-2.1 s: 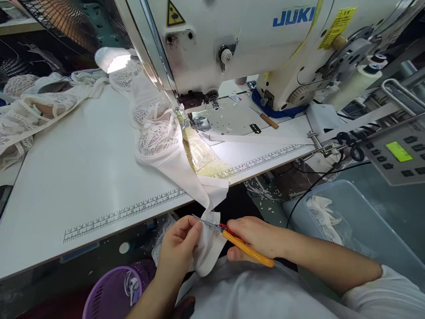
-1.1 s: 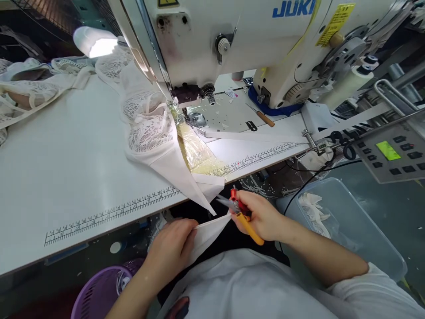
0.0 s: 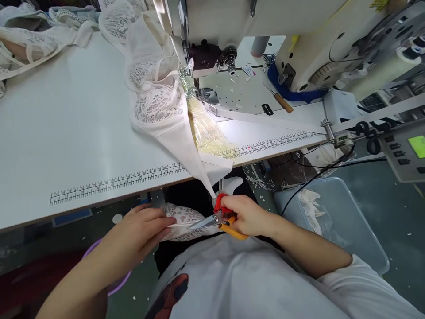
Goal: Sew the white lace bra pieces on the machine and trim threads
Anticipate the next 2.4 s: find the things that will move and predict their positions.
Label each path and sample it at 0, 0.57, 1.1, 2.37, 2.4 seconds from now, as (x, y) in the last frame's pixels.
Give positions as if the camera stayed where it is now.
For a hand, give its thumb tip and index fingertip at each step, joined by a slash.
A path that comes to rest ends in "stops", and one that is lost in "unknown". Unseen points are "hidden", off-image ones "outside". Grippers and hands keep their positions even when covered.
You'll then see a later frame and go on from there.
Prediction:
scissors with orange and red handles: (220, 219) (233, 222) (256, 205) (244, 208) (244, 208)
white lace bra: (189, 223) (189, 221) (230, 227) (211, 228) (211, 228)
left hand: (168, 228)/(178, 227) (167, 220)/(173, 213) (223, 216)/(235, 199) (221, 203)/(204, 215) (221, 202)/(205, 215)
right hand: (221, 229)/(218, 221) (240, 222)/(237, 225) (230, 222)/(238, 208) (249, 239)/(258, 215) (248, 239)/(258, 215)

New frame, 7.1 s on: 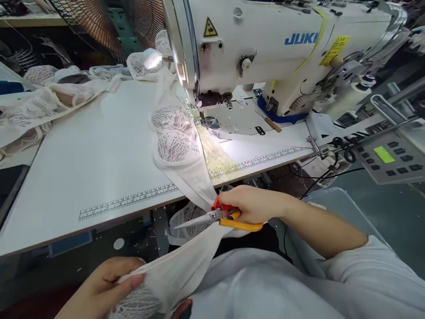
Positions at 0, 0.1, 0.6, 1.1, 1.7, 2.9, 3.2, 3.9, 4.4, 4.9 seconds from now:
scissors with orange and red handles: (218, 215) (215, 214) (208, 209) (206, 204) (206, 203) (242, 233) (231, 232) (247, 222) (263, 200) (219, 232)
white lace bra: (169, 275) (169, 266) (205, 241) (215, 239) (216, 235) (210, 240) (207, 243) (213, 232) (207, 226) (205, 222)
left hand: (142, 262)/(141, 289) (156, 257)/(150, 275) (208, 228)/(207, 226) (213, 221)/(208, 224) (217, 215)/(215, 216) (212, 222)/(209, 230) (213, 224)/(208, 235) (224, 229)/(224, 241) (192, 227)/(193, 228) (204, 233)/(209, 242)
right hand: (227, 221)/(229, 217) (224, 221)/(227, 216) (222, 218)/(228, 208) (221, 215)/(227, 204) (220, 212)/(227, 205) (247, 263)/(258, 243) (235, 261)/(246, 243) (232, 233)/(239, 223) (256, 207)/(257, 205) (230, 232)/(225, 229)

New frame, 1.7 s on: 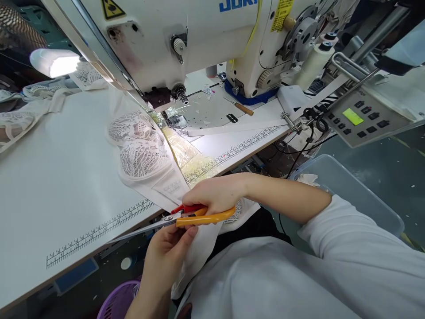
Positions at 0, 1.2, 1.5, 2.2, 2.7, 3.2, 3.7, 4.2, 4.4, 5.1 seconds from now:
scissors with orange and red handles: (177, 219) (229, 234) (217, 237) (227, 226) (243, 196) (205, 240) (210, 234) (226, 236) (228, 218) (221, 205)
white lace bra: (198, 248) (198, 252) (195, 255) (199, 242) (195, 237) (193, 232) (183, 249) (193, 245) (204, 240) (214, 240)
left hand: (196, 227)/(196, 226) (192, 234)/(192, 243) (192, 237)/(190, 249) (206, 238)/(210, 250) (176, 242)/(181, 241) (191, 245)/(198, 252) (151, 264)/(162, 256) (161, 254)/(162, 234) (182, 244)/(181, 222) (206, 221)/(213, 228)
right hand: (195, 225)/(202, 215) (236, 266)/(247, 239) (223, 268)/(234, 243) (213, 242)/(221, 228) (237, 205)/(238, 203) (217, 236)/(210, 235) (221, 239)/(214, 234) (234, 238)/(231, 239) (221, 232)/(225, 224) (205, 227)/(212, 212)

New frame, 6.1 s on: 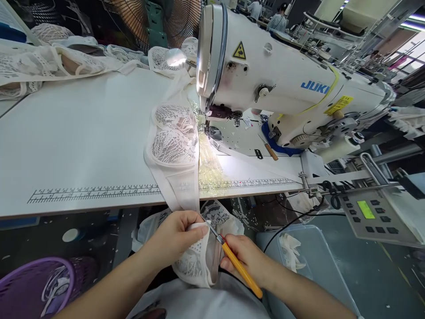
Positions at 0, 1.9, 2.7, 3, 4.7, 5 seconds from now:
scissors with orange and red handles: (222, 242) (261, 223) (246, 249) (253, 230) (207, 255) (207, 248)
white lace bra: (199, 257) (185, 247) (185, 247) hidden hidden hidden
white lace bra: (173, 136) (173, 136) (179, 212) (183, 220) (154, 274) (181, 274)
white lace bra: (164, 61) (164, 61) (164, 61) (164, 61) (196, 172) (197, 170)
left hand: (210, 228)/(197, 238) (143, 187)/(147, 183) (160, 223)/(179, 201) unknown
right hand: (215, 264)/(232, 259) (245, 228)/(249, 228) (254, 309)/(231, 274) (235, 237)/(244, 236) (216, 262)/(218, 257) (216, 263)/(226, 253)

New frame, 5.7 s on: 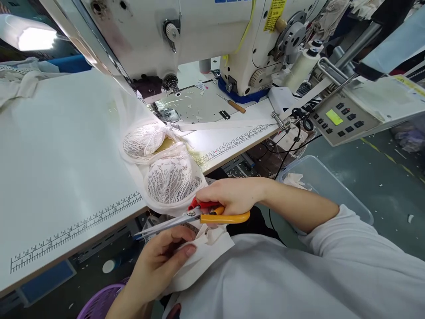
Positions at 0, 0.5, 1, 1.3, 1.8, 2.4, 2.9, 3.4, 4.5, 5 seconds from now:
scissors with orange and red handles: (199, 215) (192, 229) (185, 222) (178, 215) (173, 219) (188, 191) (217, 234) (204, 233) (201, 221) (230, 188)
white lace bra: (199, 255) (200, 254) (194, 254) (194, 252) (195, 250) (191, 248) (184, 248) (181, 249) (190, 249) (179, 234)
left hand: (196, 246)/(193, 246) (189, 250)/(189, 256) (182, 234)/(183, 233) (184, 231)/(180, 239) (183, 233)/(183, 229) (180, 231)/(181, 237) (174, 233)/(178, 233) (180, 230)/(183, 242) (189, 241)/(198, 242) (169, 241)/(171, 251)
right hand: (213, 228)/(211, 214) (208, 227)/(210, 220) (203, 228)/(197, 222) (193, 230)/(199, 211) (193, 225)/(198, 212) (186, 222)/(196, 201) (221, 268)/(233, 244) (206, 263)/(218, 244) (206, 240)/(203, 225) (226, 200)/(224, 193)

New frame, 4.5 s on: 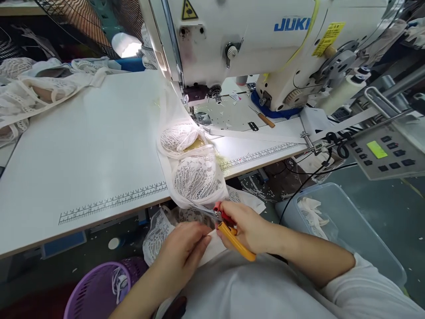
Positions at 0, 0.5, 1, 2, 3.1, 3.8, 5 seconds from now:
scissors with orange and red handles: (220, 221) (252, 196) (212, 233) (238, 213) (228, 222) (228, 222) (223, 245)
white lace bra: (209, 244) (201, 227) (194, 244) (213, 238) (206, 243) (203, 244) (190, 248)
left hand: (205, 236)/(211, 240) (185, 232)/(184, 241) (187, 242)/(189, 252) (200, 228)/(206, 213) (207, 218)/(206, 232) (206, 218)/(198, 231) (190, 223)/(187, 233)
right hand: (222, 240)/(222, 225) (245, 207)/(246, 200) (215, 247)/(218, 239) (220, 228)/(224, 218) (234, 253)/(244, 229) (234, 253)/(244, 230) (220, 254)/(217, 242)

